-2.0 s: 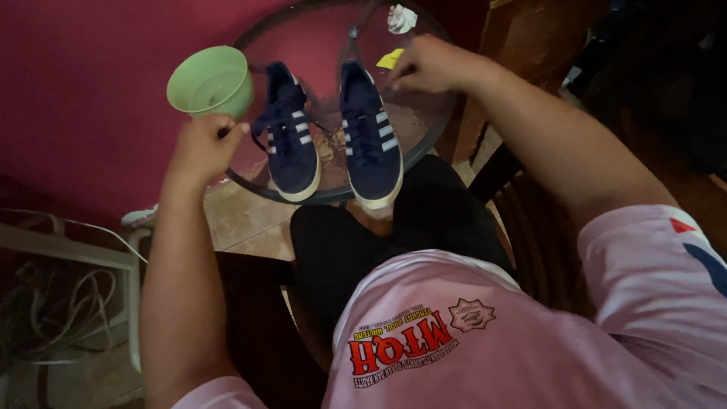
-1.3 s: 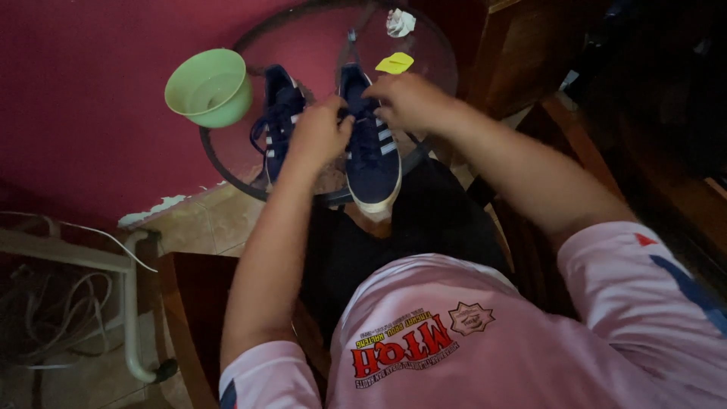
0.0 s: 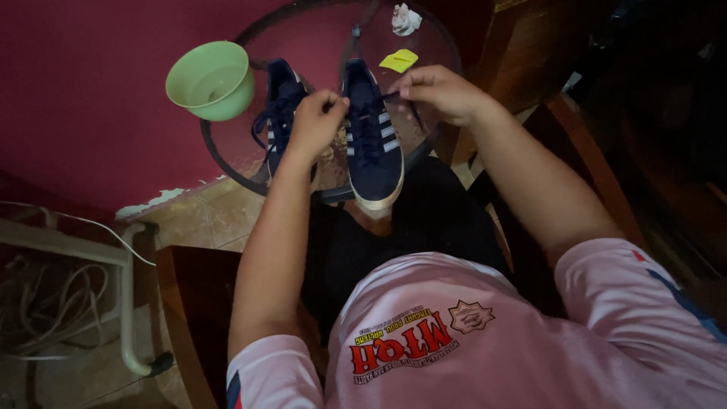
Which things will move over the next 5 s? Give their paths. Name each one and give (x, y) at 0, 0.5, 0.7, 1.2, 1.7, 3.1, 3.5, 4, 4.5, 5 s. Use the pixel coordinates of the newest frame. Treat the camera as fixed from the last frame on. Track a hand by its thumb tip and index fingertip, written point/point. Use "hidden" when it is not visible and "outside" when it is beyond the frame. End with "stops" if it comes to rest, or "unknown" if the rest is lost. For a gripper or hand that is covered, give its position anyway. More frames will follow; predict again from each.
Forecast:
left hand: (345, 100)/(341, 115) (338, 98)/(320, 121) (338, 109)/(325, 123) (339, 65)/(342, 86) (350, 72)/(348, 89) (342, 75)/(333, 94) (342, 83)/(335, 104) (323, 89)/(332, 101) (342, 79)/(348, 91) (350, 78)/(350, 63)
right hand: (399, 93)/(390, 94) (370, 75)/(374, 88) (366, 85)/(366, 88) (374, 65)/(376, 66) (369, 72)/(366, 75) (376, 59)/(376, 67) (378, 67)/(377, 75) (392, 68)/(395, 82) (379, 80)/(368, 69) (366, 80)/(361, 74)

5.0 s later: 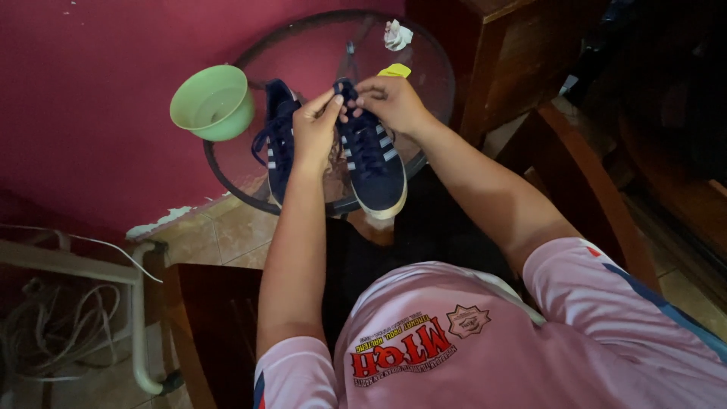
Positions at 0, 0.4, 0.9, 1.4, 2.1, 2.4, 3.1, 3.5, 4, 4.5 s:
left hand: (340, 98)/(339, 83) (344, 104)/(344, 89) (342, 108)/(337, 103) (362, 116)/(353, 103) (326, 133)/(322, 140) (323, 138)/(319, 146) (367, 180)/(344, 156) (364, 174)/(343, 153) (360, 154)/(336, 136) (362, 150)/(344, 142)
right hand: (355, 99)/(350, 94) (345, 106)/(341, 100) (352, 109)/(353, 111) (356, 98)/(355, 113) (380, 106)/(378, 108) (381, 110)/(381, 112) (379, 180)/(382, 149) (385, 167)/(390, 159) (365, 154)/(389, 148) (369, 151)/(389, 145)

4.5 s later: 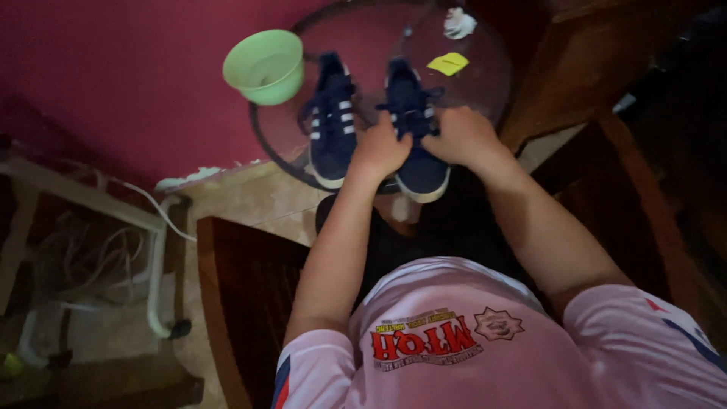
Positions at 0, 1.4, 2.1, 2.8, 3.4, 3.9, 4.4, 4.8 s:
navy sneaker with white stripes: (333, 120) (337, 135) (344, 136) (347, 137) (349, 138) (350, 137) (349, 144) (352, 144)
left hand: (411, 134)/(393, 124) (351, 157)/(316, 141) (347, 138)/(318, 130) (348, 142)/(329, 135) (344, 132)/(322, 119) (332, 119)/(332, 107) (343, 122)/(337, 119) (341, 123)/(337, 119)
right hand: (420, 135)/(441, 133) (350, 145)/(366, 139) (347, 140)/(366, 135) (349, 134)/(368, 130) (347, 134)/(362, 121) (344, 113)/(340, 106) (349, 119)/(357, 114) (350, 111)/(353, 111)

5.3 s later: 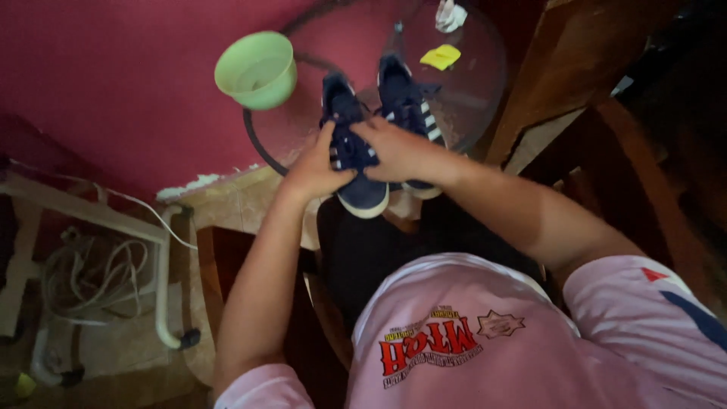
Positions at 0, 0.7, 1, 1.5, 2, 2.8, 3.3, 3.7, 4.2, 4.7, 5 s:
navy sneaker with white stripes: (409, 119) (409, 119) (420, 121) (458, 95) (458, 95) (458, 95) (458, 95) (458, 95) (392, 90) (395, 106) (397, 109)
navy sneaker with white stripes: (351, 145) (357, 141) (368, 136) (365, 128) (387, 126) (339, 77) (339, 77) (339, 77) (339, 77) (345, 114) (348, 121)
blue toothbrush: (396, 43) (396, 43) (396, 43) (396, 43) (423, 52) (410, 129) (345, 118) (316, 120) (308, 126) (313, 130) (313, 130)
left hand: (354, 172)/(330, 119) (383, 206)/(334, 135) (390, 202)/(345, 134) (427, 217)/(432, 162) (429, 241)/(443, 203) (401, 185)/(406, 158) (363, 142)/(362, 120) (318, 142)/(315, 130) (313, 155)/(305, 135) (382, 203)/(364, 148) (366, 189)/(352, 136)
right hand: (364, 173)/(351, 127) (437, 114)/(444, 94) (422, 162)/(428, 122) (479, 90)/(478, 77) (421, 75)/(447, 59) (445, 165)/(467, 179) (364, 209)/(389, 185) (441, 157)/(451, 108) (404, 183)/(411, 125) (402, 183)/(407, 129) (413, 154)/(419, 109)

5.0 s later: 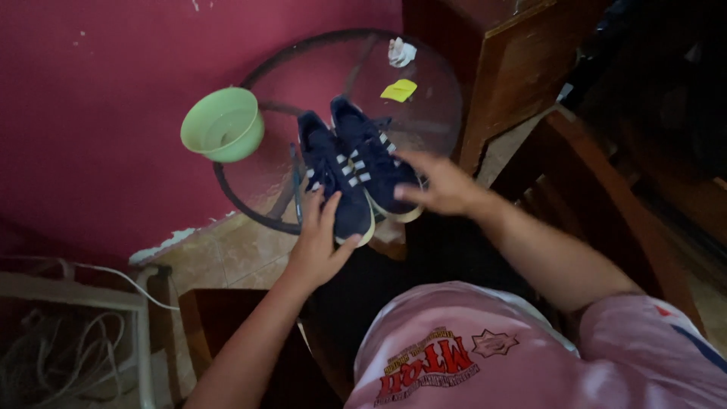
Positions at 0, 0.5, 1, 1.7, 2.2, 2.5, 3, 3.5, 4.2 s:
crumpled white tissue: (401, 52) (402, 47) (399, 52) (387, 72) (395, 72) stops
left hand: (358, 234)/(338, 187) (347, 227)/(332, 189) (345, 227)/(331, 192) (345, 225)/(330, 192) (352, 230)/(334, 189) (380, 251)/(374, 212) (375, 244)/(376, 212) stops
right hand: (397, 195)/(395, 154) (403, 77)/(398, 55) (421, 67)/(414, 68) (394, 77)/(396, 64) (390, 178)/(382, 146) (423, 230)/(403, 201) (420, 220)/(406, 200) stops

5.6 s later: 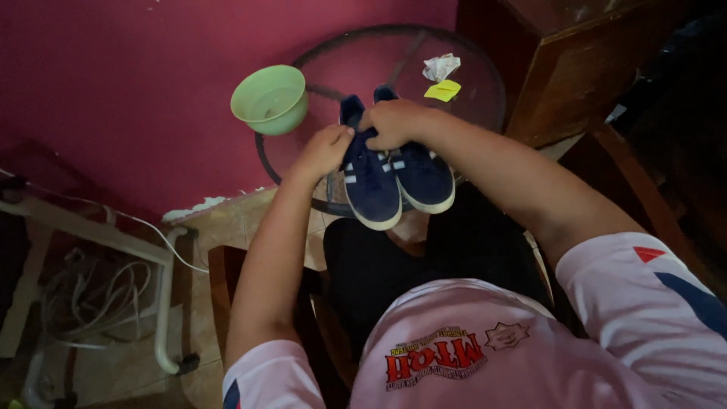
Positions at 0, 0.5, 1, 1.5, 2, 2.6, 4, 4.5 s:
left hand: (354, 128)/(356, 130) (362, 152)/(355, 143) (358, 183)/(334, 163) (368, 185)/(344, 164) (371, 186)/(342, 162) (374, 186)/(348, 164) (366, 168)/(341, 139) (366, 154)/(340, 135)
right hand: (365, 147)/(356, 131) (363, 153)/(361, 139) (381, 190)/(382, 166) (384, 189)/(389, 177) (371, 180)/(387, 164) (369, 173)/(395, 173) (369, 154)/(394, 162) (364, 150)/(388, 154)

